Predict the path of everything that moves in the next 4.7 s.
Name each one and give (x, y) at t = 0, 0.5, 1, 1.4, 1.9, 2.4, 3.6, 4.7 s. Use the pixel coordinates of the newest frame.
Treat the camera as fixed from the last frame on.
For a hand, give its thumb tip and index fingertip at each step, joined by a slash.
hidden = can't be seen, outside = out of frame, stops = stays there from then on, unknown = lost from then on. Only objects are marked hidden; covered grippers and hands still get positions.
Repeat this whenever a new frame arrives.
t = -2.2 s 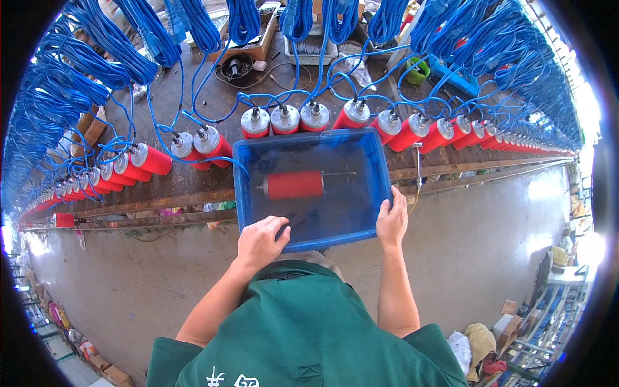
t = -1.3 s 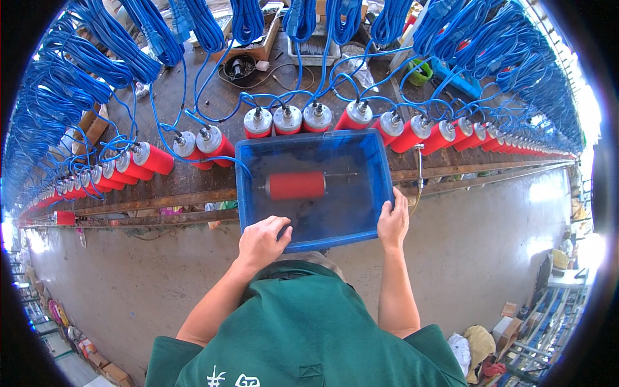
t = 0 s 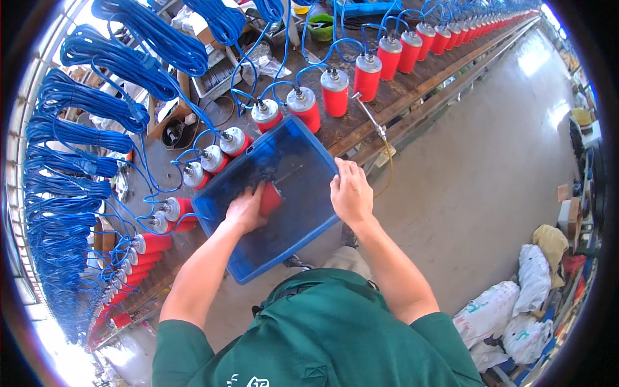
red cylindrical pump motor with blue cable: (265, 201) (243, 216) (223, 239) (223, 251) stops
thin metal valve tube with cross handle: (288, 175) (276, 197) (250, 210) (241, 225) (257, 214) (247, 222) (257, 218) (249, 222)
left hand: (263, 218)/(261, 180) (233, 238)/(246, 194) (224, 260)/(222, 216) (227, 267)/(220, 232) stops
right hand: (336, 176)/(339, 159) (336, 175)/(338, 155) (262, 200)/(273, 197) (253, 224)/(248, 214) (272, 215)/(264, 200) (254, 210)/(251, 212) (273, 216)/(262, 205) (252, 230)/(257, 219)

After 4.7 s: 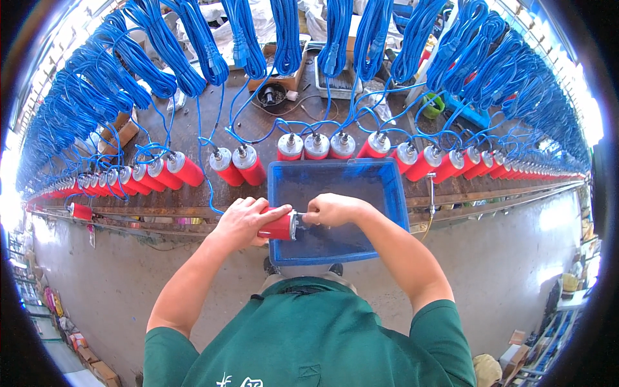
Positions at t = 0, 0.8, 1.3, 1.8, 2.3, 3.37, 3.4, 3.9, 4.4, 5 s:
red cylindrical pump motor with blue cable: (274, 223) (271, 223) (262, 225) (196, 190) (205, 178) (208, 167) (207, 168) (210, 167) stops
red cylindrical pump motor with blue cable: (226, 166) (226, 166) (226, 166) (226, 166) (226, 166) (226, 166) (226, 166) (231, 166) (227, 183) (236, 196)
thin metal valve tube with cross handle: (308, 215) hidden hidden (357, 228) (361, 237) (311, 219) (298, 210) hidden hidden hidden
left hand: (265, 237)/(290, 206) (271, 238)/(269, 196) (247, 211)/(255, 211) (212, 188)/(194, 172) (228, 186)/(202, 177) (226, 177)/(204, 167) (226, 177)/(205, 167) (229, 175)/(208, 168) (230, 178)/(210, 168) (230, 172)/(209, 163)
right hand: (308, 223)/(314, 216) (290, 229)/(297, 214) (291, 245)/(300, 216) (342, 232)/(348, 221) (347, 239)/(352, 232) (295, 227)/(303, 217) (282, 221)/(290, 207) (223, 173)/(234, 143) (230, 198)/(223, 171) (244, 230)/(229, 203)

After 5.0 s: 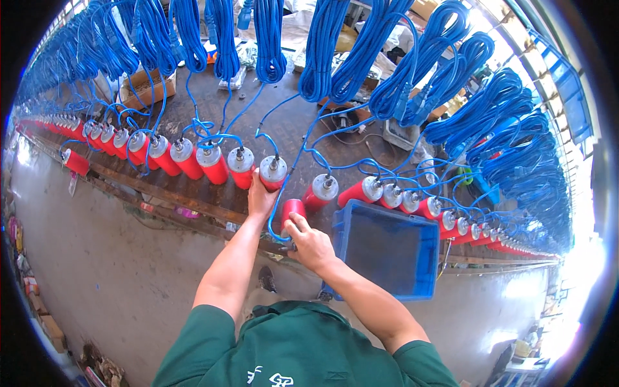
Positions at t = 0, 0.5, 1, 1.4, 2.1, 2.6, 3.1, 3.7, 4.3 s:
red cylindrical pump motor with blue cable: (293, 217) (287, 216) (290, 214) (291, 213) (281, 216) (314, 252) (315, 246) stops
thin metal valve tube with cross handle: hidden hidden (340, 170) (340, 165) (359, 167) (401, 263) (376, 272) (372, 268) (370, 269)
left hand: (283, 185)/(261, 167) (286, 243)/(279, 210) (301, 226)/(285, 199) (301, 224)/(285, 199) (281, 216)/(266, 203) (297, 239)/(302, 240) (299, 231)/(308, 233) (302, 233)/(305, 234) (304, 234)/(306, 234)
right hand: (293, 254)/(288, 223) (285, 238)/(285, 206) (330, 172)/(335, 168) (330, 162)/(327, 172) (355, 172)/(361, 168) (401, 274)/(396, 259) (384, 279)/(382, 269) (380, 275)/(378, 266) (387, 271)/(381, 271)

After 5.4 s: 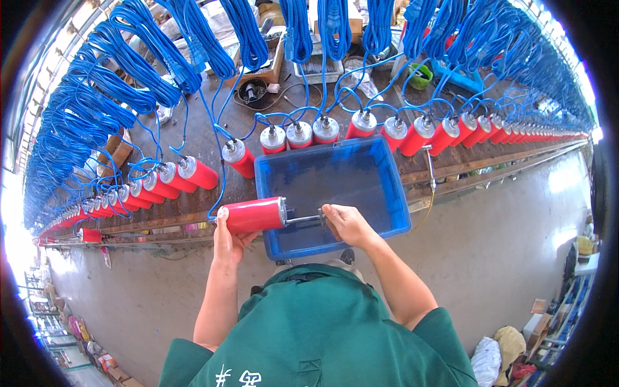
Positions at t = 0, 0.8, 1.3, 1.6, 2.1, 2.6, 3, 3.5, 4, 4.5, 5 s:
metal air chuck with yellow hose: (429, 166) (429, 166) (429, 166) (429, 166) (429, 166) (429, 166) (429, 166) (429, 164) (443, 177) (366, 220) (346, 227)
right hand: (323, 209)/(328, 221) (321, 207)/(318, 209) (325, 207)/(323, 206) (327, 206)/(324, 206) (319, 209)/(324, 211) (314, 216)/(318, 202) (312, 220)/(313, 208) (429, 165)/(434, 162) (444, 169)/(446, 156) (347, 199)/(344, 199) (334, 197)/(329, 199)

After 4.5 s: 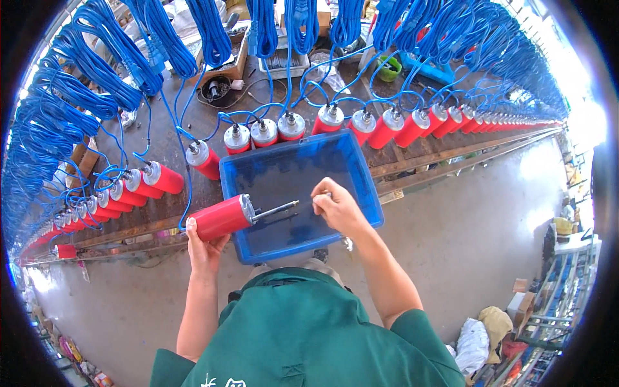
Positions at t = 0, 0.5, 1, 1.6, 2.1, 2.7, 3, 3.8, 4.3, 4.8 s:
red cylindrical pump motor with blue cable: (221, 218) (222, 218) (224, 217) (283, 190) (276, 194) (283, 201) stops
thin metal valve tube with cross handle: (277, 210) (274, 210) (279, 208) (327, 190) (324, 196) (328, 207) stops
metal air chuck with yellow hose: (338, 218) (317, 226) (336, 209) (415, 171) (397, 161) stops
left hand: (187, 218)/(207, 213) (188, 219)/(206, 214) (194, 218)/(208, 214) (266, 182)/(260, 185) (263, 200)/(262, 202) (269, 226)/(266, 217) (272, 233)/(269, 235) stops
right hand: (316, 197)/(313, 197) (303, 195)/(298, 198) (322, 188)/(322, 180) (413, 178)/(412, 181) (397, 174)/(399, 165) (396, 185)/(398, 177) (375, 195)/(376, 184) unknown

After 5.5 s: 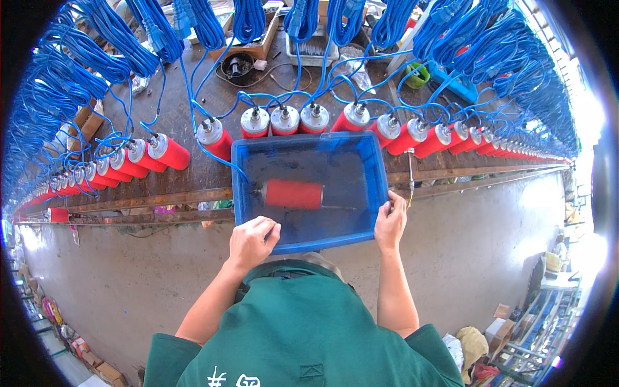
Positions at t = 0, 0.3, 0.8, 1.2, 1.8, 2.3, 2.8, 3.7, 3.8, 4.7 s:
red cylindrical pump motor with blue cable: (293, 194) (293, 194) (293, 194) (293, 194) (293, 194) (293, 194) (294, 193) (272, 193) (271, 193) (237, 205)
thin metal valve tube with cross handle: (339, 207) (339, 207) (339, 207) (339, 207) (339, 207) (339, 207) (334, 206) (324, 210) (324, 210) (285, 210)
left hand: (278, 226)/(274, 228) (278, 226)/(274, 227) (212, 199)/(227, 212) (209, 197)/(226, 216) (203, 179)/(222, 191) (287, 188)/(286, 174) (285, 208)/(300, 178) (252, 213)/(282, 172) (251, 214)/(280, 172) (233, 222)/(248, 182)
right hand: (389, 202)/(391, 192) (389, 202)/(391, 192) (388, 202)/(391, 191) (388, 202)/(391, 191) (387, 202)/(390, 192) (386, 202)/(388, 192) (381, 202)/(386, 192) (351, 197)/(355, 190) (339, 197)/(343, 192) (297, 213)/(288, 199)

